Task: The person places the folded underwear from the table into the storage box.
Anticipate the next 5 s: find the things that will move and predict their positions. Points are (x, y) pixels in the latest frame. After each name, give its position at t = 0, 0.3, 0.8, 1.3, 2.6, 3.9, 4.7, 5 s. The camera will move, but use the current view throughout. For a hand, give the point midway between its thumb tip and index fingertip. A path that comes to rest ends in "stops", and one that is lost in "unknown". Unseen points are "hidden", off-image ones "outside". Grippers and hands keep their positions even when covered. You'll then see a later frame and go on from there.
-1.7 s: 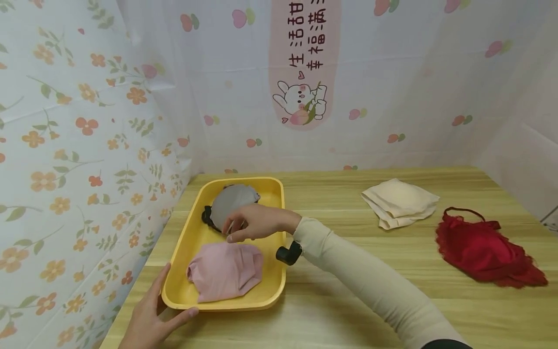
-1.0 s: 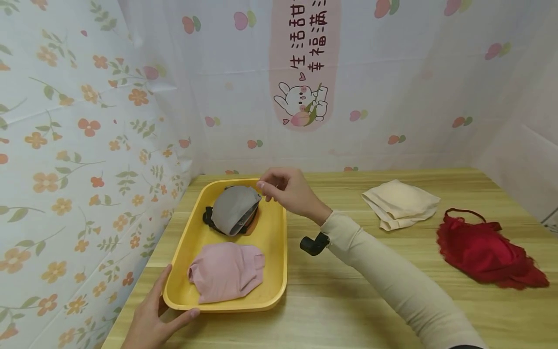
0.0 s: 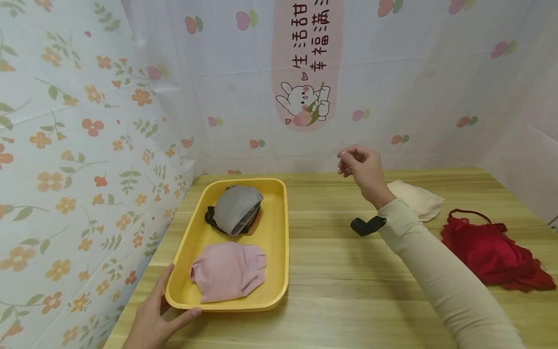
cream folded bra: (410, 201) (410, 201) (410, 201) (410, 201) (400, 202) (399, 196) (384, 184) (374, 182)
right hand: (341, 154) (362, 155) (396, 166) (411, 184) (413, 194) (409, 174) (393, 162) (382, 160)

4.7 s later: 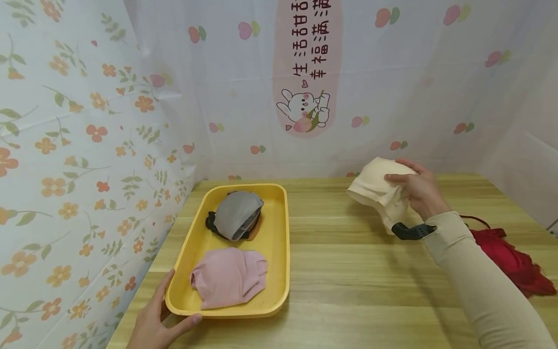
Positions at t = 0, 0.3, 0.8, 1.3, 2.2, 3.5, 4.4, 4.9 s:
cream folded bra: (384, 189) (373, 187) (354, 188) (335, 195) (299, 213) (236, 227) (236, 266) (225, 268)
right hand: (392, 167) (381, 165) (362, 166) (342, 173) (305, 191) (240, 202) (234, 246) (221, 245)

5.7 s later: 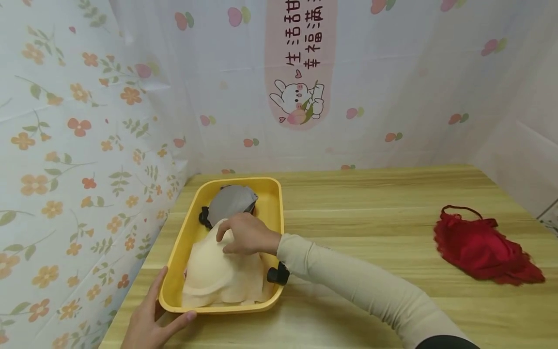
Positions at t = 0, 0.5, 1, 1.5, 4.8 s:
right hand: (224, 248) (237, 235) (257, 227) (290, 207) unknown

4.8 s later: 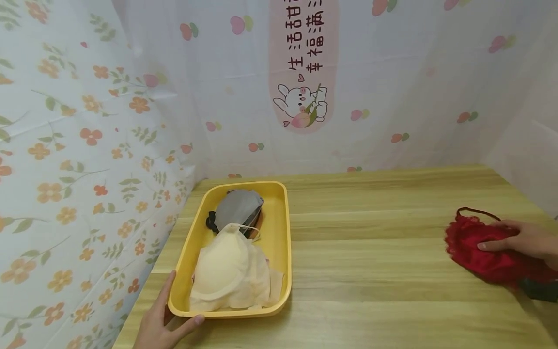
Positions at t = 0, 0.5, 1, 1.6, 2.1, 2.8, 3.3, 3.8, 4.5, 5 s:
red lace bra: hidden hidden hidden (477, 245) (462, 238) (428, 232) (403, 236) (377, 233) (346, 229) (328, 224)

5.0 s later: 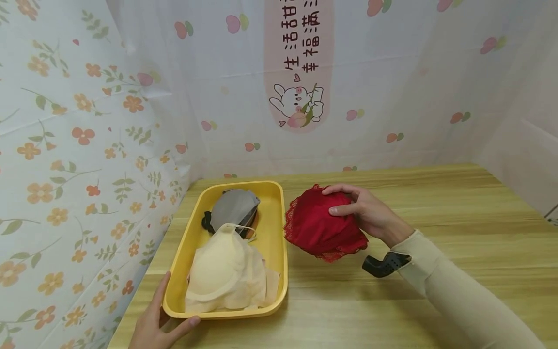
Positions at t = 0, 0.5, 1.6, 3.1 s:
red lace bra: (324, 224) (302, 223) (257, 231) (223, 265)
right hand: (328, 203) (305, 201) (257, 207) (232, 249)

